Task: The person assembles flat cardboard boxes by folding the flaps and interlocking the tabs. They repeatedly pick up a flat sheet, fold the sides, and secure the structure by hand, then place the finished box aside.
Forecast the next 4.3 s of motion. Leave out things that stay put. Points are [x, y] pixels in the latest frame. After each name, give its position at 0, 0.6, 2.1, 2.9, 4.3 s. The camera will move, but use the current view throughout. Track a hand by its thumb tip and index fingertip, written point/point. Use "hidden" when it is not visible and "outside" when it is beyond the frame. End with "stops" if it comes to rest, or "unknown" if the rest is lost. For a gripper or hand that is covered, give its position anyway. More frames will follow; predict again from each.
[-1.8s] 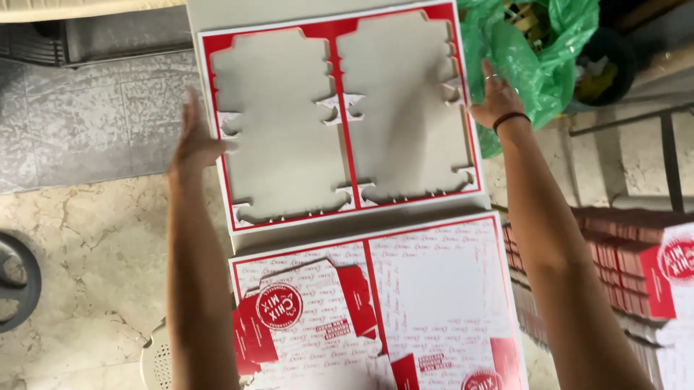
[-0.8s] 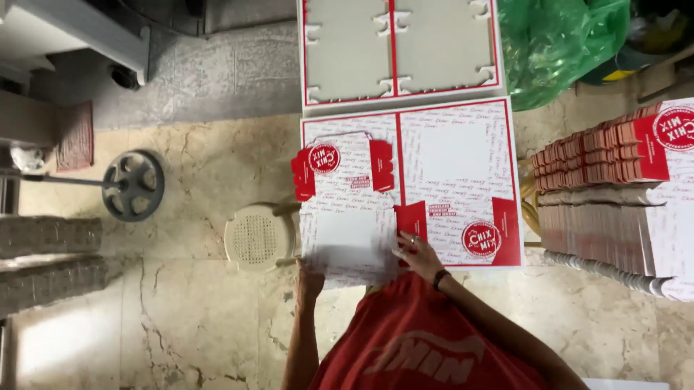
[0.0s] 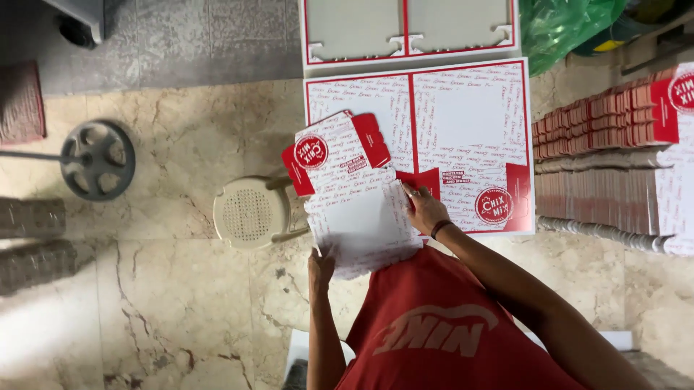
bunch of die-cut box blanks: [350, 195] [504, 153] outside outside outside
printed two-box cardboard sheets: [420, 152] [420, 152] [420, 152] [404, 153] [408, 153]
left hand: [332, 248]/[319, 246] [449, 190]/[448, 178] [631, 99]/[622, 97] [339, 198]/[319, 185] [320, 198]/[305, 189]
right hand: [403, 210]/[400, 185] [557, 191]/[554, 192] outside [514, 221]/[526, 217] [525, 192]/[519, 196]

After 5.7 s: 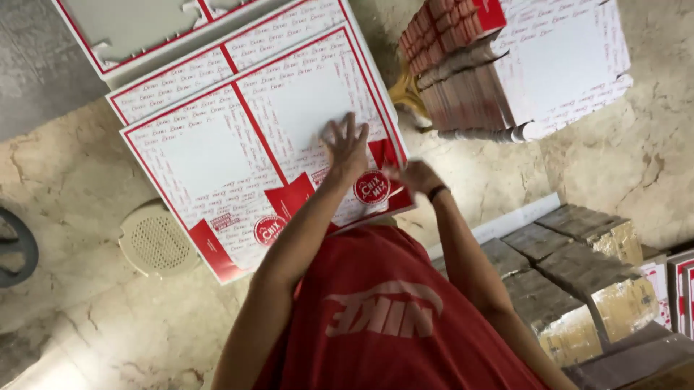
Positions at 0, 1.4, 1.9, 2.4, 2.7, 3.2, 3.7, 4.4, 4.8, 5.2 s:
printed two-box cardboard sheets: [271, 154] [269, 155] [253, 163] [258, 173] [257, 177] [263, 179] [264, 163] [264, 178] [229, 189] [235, 183]
left hand: [367, 161]/[365, 124] [345, 136]/[360, 110] [303, 193]/[318, 152] [306, 189]/[322, 145] [292, 212]/[292, 169] [267, 242]/[283, 199] [270, 245]/[278, 199] [210, 249]/[168, 229] [228, 274]/[235, 279] [222, 272]/[230, 289]
right hand: [382, 173]/[396, 182] [418, 172]/[432, 174] [311, 220]/[315, 218] [312, 225]/[309, 228] [297, 243]/[297, 240] [274, 255]/[284, 250] [272, 247]/[283, 245] [234, 275]/[247, 269] [233, 276]/[251, 279] [249, 252]/[258, 250]

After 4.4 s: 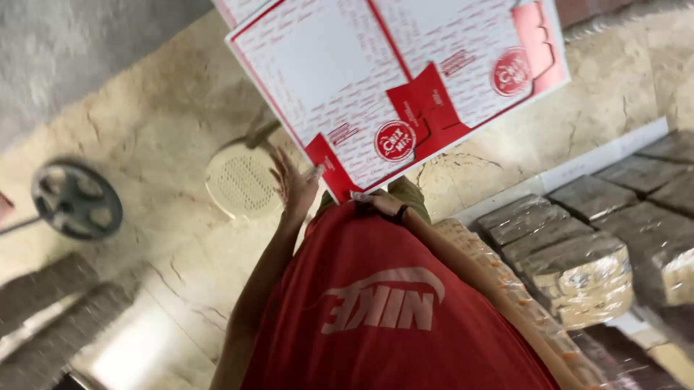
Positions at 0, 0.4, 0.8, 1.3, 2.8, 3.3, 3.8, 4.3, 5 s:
printed two-box cardboard sheets: [399, 65] [393, 60] [398, 56] [398, 43] [387, 45] [392, 54] [400, 49] [396, 46] [392, 46]
left hand: [325, 164]/[279, 144] [346, 190]/[345, 200] [351, 181]/[357, 202] [304, 135]/[319, 147] [325, 171]/[337, 168] [338, 126]/[305, 102] [378, 110]/[371, 55] [368, 86]/[345, 36] [365, 86]/[346, 36]
right hand: [347, 195]/[352, 193] [352, 192]/[367, 196] [358, 171]/[367, 169] [303, 113]/[313, 119] [416, 115]/[444, 109] [413, 130]/[429, 116] [411, 113]/[422, 108] [407, 71]/[406, 95] [413, 77]/[414, 94]

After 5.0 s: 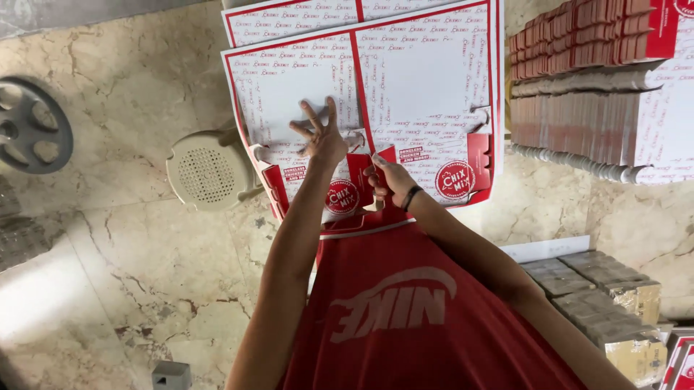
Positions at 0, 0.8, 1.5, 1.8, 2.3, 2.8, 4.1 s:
left hand: [335, 146]/[331, 101] [374, 150]/[375, 146] [382, 145]/[368, 147] [376, 140]/[373, 145] [381, 130]/[381, 135] [387, 126]/[380, 131] [366, 140]/[367, 143]
right hand: [374, 157]/[371, 171] [371, 124]/[387, 138] [391, 140]/[398, 147] [387, 141]/[400, 149] [384, 134]/[390, 134] [383, 129]/[396, 127] [392, 135]/[400, 139]

